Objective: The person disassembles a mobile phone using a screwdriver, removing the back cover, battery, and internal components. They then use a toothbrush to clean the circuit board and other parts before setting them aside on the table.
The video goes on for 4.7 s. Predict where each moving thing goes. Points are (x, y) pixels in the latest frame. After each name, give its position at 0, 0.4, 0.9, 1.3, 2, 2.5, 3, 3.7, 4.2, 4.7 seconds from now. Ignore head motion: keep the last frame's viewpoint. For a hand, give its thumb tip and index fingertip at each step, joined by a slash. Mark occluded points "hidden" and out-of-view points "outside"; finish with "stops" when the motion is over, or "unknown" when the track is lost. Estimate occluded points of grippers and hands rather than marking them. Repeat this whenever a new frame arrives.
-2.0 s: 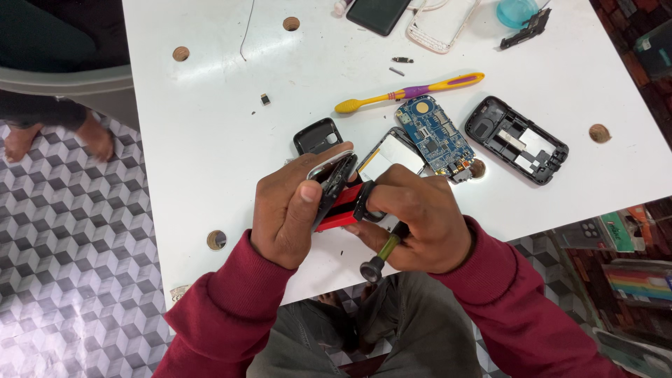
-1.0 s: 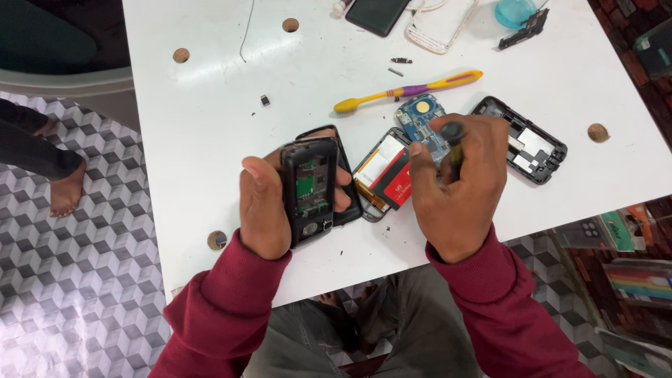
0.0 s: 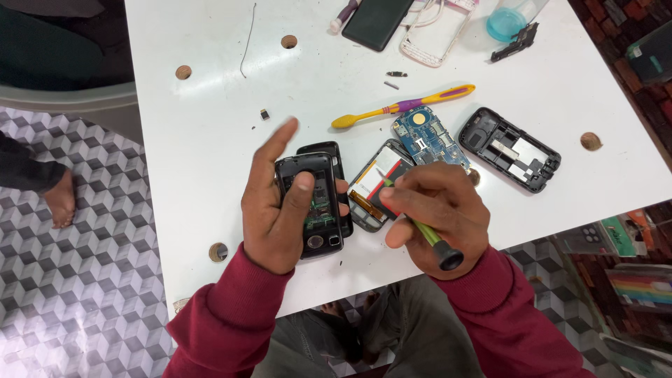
green and black screwdriver: (425, 231) (427, 229) (420, 211) (416, 210) (405, 208) (411, 203) (404, 211) (399, 254) (413, 253) (408, 261)
black phone housing frame: (311, 205) (306, 201) (304, 198) (315, 211) (321, 212) (346, 218) (356, 218) (355, 225) (367, 226) (368, 229)
left hand: (303, 173)/(294, 127) (294, 164)/(296, 147) (292, 161)/(292, 146) (314, 195)/(313, 174) (342, 205)/(323, 179) (347, 238)/(356, 157) (326, 213)/(366, 190) (346, 249)/(367, 190) (359, 249)/(367, 192) (360, 253)/(368, 199)
right hand: (383, 237)/(387, 193) (386, 250)/(390, 204) (385, 237)/(394, 180) (385, 235)/(392, 182) (379, 229)/(387, 189) (384, 201)/(402, 187) (376, 207)/(394, 193) (376, 224)/(391, 221) (382, 232)/(397, 226) (393, 236)/(392, 229)

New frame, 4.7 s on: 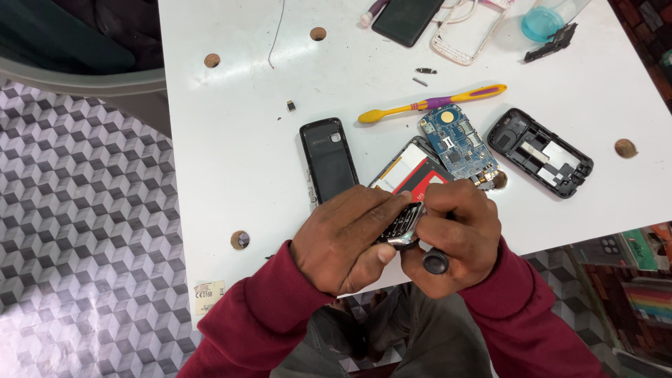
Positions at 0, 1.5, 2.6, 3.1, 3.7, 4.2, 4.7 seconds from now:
green and black screwdriver: (435, 260) (433, 233) (441, 267) (444, 248) (430, 244) (430, 240) (435, 235)
black phone housing frame: (397, 226) (388, 219) (384, 231) (379, 219) (372, 216) (376, 205) (372, 192)
left hand: (393, 249)/(400, 196) (386, 239)/(402, 177) (398, 254)/(400, 202) (381, 233)/(390, 185) (387, 236)/(382, 182) (380, 226)/(380, 172) (362, 190)/(375, 156)
right hand: (418, 235)/(423, 228) (386, 225)/(428, 211) (406, 229)/(428, 235) (382, 237)/(423, 211) (377, 239)/(414, 205) (401, 218)/(415, 195) (397, 233)/(420, 193)

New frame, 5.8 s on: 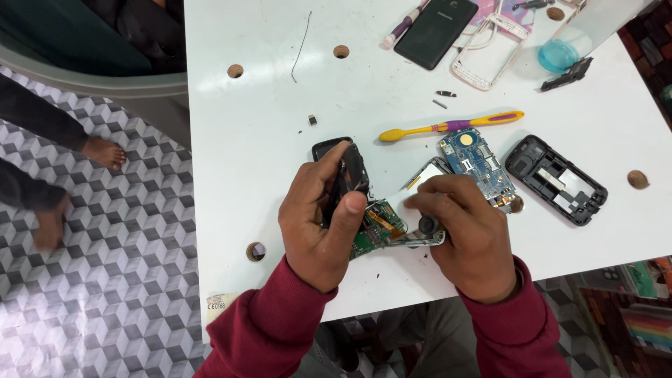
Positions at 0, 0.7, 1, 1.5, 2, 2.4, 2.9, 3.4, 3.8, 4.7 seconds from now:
green and black screwdriver: (427, 225) (412, 258) (480, 244) (545, 225) (540, 220) (545, 224) (568, 223) (530, 225) (518, 223) (514, 223)
black phone back cover: (331, 155) (331, 155) (331, 155) (331, 155) (331, 155) (331, 155) (331, 155) (331, 155) (331, 155) (363, 163)
black phone housing frame: (348, 184) (353, 187) (347, 186) (383, 200) (400, 221) (401, 228) (398, 226) (294, 177) (287, 186) (286, 206)
silver phone front casing: (404, 240) (377, 202) (385, 196) (421, 204) (418, 195) (433, 203) (433, 201) (300, 143) (296, 153) (296, 153)
green circuit board with screen: (376, 228) (387, 229) (399, 218) (453, 238) (449, 237) (448, 242) (470, 222) (441, 199) (430, 204) (428, 205)
small black speaker: hidden (368, 235) (409, 222) (474, 217) (468, 217) (472, 224) (497, 205) (466, 192) (452, 193) (448, 194)
left hand: (357, 197)/(342, 148) (353, 198)/(348, 149) (325, 202)/(338, 146) (404, 220)/(383, 156) (393, 242)/(417, 179) (388, 230)/(422, 183) (390, 245)/(414, 186) (319, 179)/(283, 148) (329, 171)/(264, 144) (345, 205)/(356, 195)
right hand: (435, 218)/(413, 199) (390, 248)/(405, 196) (433, 214)/(447, 201) (505, 193)/(512, 185) (507, 193)/(507, 185) (511, 199)/(514, 193) (542, 192)/(538, 193) (501, 198)/(497, 187) (486, 199)/(482, 188) (483, 197)/(478, 188)

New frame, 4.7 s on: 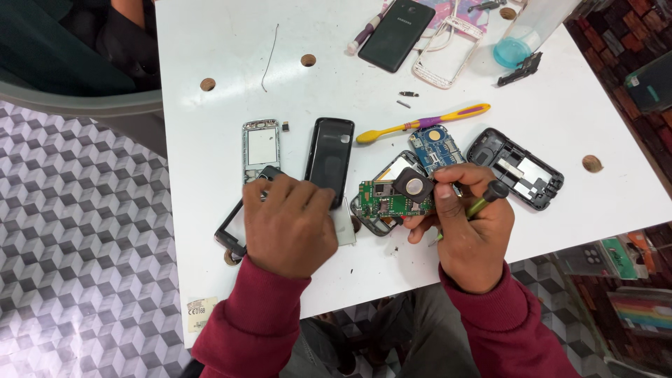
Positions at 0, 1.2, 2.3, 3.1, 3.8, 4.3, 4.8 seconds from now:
green and black screwdriver: (475, 208) (435, 210) (480, 227) (382, 239) (386, 227) stops
green circuit board with screen: (395, 198) (369, 215) (352, 196) (333, 227) (353, 234) (342, 219) (342, 214)
small black speaker: (413, 186) (392, 201) (435, 200) hidden hidden hidden (362, 219)
left hand: (318, 205)/(327, 195) (353, 215)/(350, 204) (334, 197)/(324, 194) (316, 209)/(314, 221) (331, 216)/(329, 225) (348, 218)/(333, 210) (344, 216)/(328, 205)
right hand: (444, 186)/(440, 178) (392, 215)/(395, 189) (443, 209)/(448, 201) (374, 240)/(370, 220) (384, 230)/(375, 197) (379, 224)/(377, 208) (369, 229)/(373, 207)

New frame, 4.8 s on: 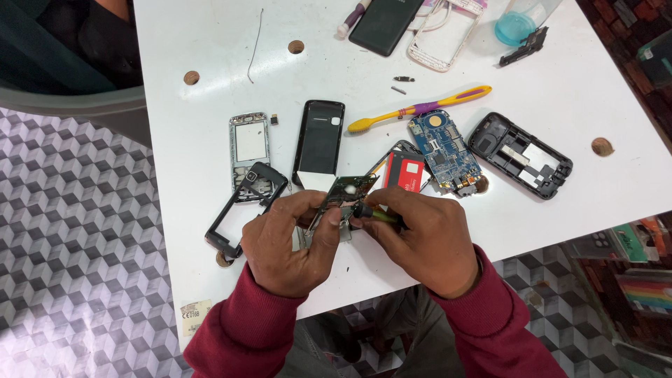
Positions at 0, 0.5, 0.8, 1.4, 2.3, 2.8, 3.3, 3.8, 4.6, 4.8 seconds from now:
green and black screwdriver: (382, 215) (436, 251) (444, 259) (446, 262) (435, 265) (430, 256) (432, 257) (438, 244) (427, 254) (422, 256)
green circuit board with screen: (338, 207) (362, 211) (366, 211) (367, 215) (342, 214) (346, 214) (362, 210) (372, 220) (359, 220) (359, 220)
small black speaker: (360, 211) (374, 250) stops
left hand: (339, 209)/(322, 198) (352, 216)/(350, 206) (345, 214)/(356, 205) (346, 227)/(360, 212) (349, 238)/(359, 230) (353, 236)/(361, 226) (363, 217)/(345, 206) (372, 235)/(359, 220) (338, 209)/(332, 213) (337, 209)/(331, 210)
right hand: (367, 221)/(371, 198) (384, 222)/(403, 200) (388, 225)/(407, 202) (394, 224)/(410, 203) (399, 221)/(412, 219) (408, 219)/(411, 213) (383, 228)/(412, 192) (392, 209)/(409, 192) (386, 222)/(393, 190) (378, 230)/(385, 204)

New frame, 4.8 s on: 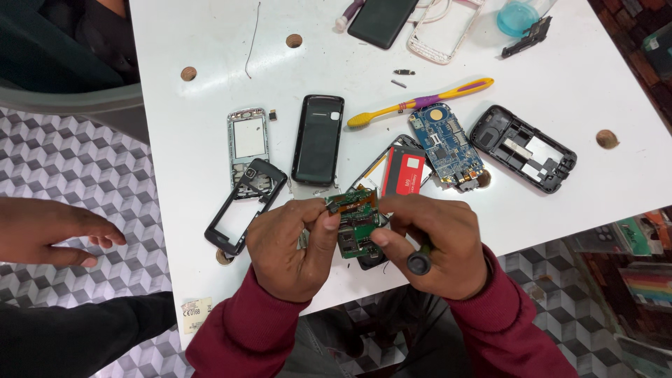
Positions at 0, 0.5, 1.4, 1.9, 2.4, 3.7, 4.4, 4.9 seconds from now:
green and black screwdriver: (421, 257) (412, 255) (441, 245) (436, 244) (404, 254) (414, 249) (408, 255) (404, 260)
green circuit board with screen: (357, 223) (356, 221) (370, 241) (366, 239) (342, 211) (365, 211) (367, 200) (352, 191)
left hand: (334, 212)/(328, 213) (333, 212)/(327, 214) (359, 228)/(346, 237) (349, 220)/(339, 227) (316, 208)/(309, 210) (367, 237)/(345, 206) (360, 226)/(345, 200) (346, 216)/(328, 176)
right hand: (376, 232)/(382, 205) (377, 230)/(379, 214) (401, 215)/(401, 206) (399, 208)/(402, 201) (360, 246)/(371, 196) (379, 237)/(381, 213) (376, 243)/(371, 205) (367, 251)/(367, 187)

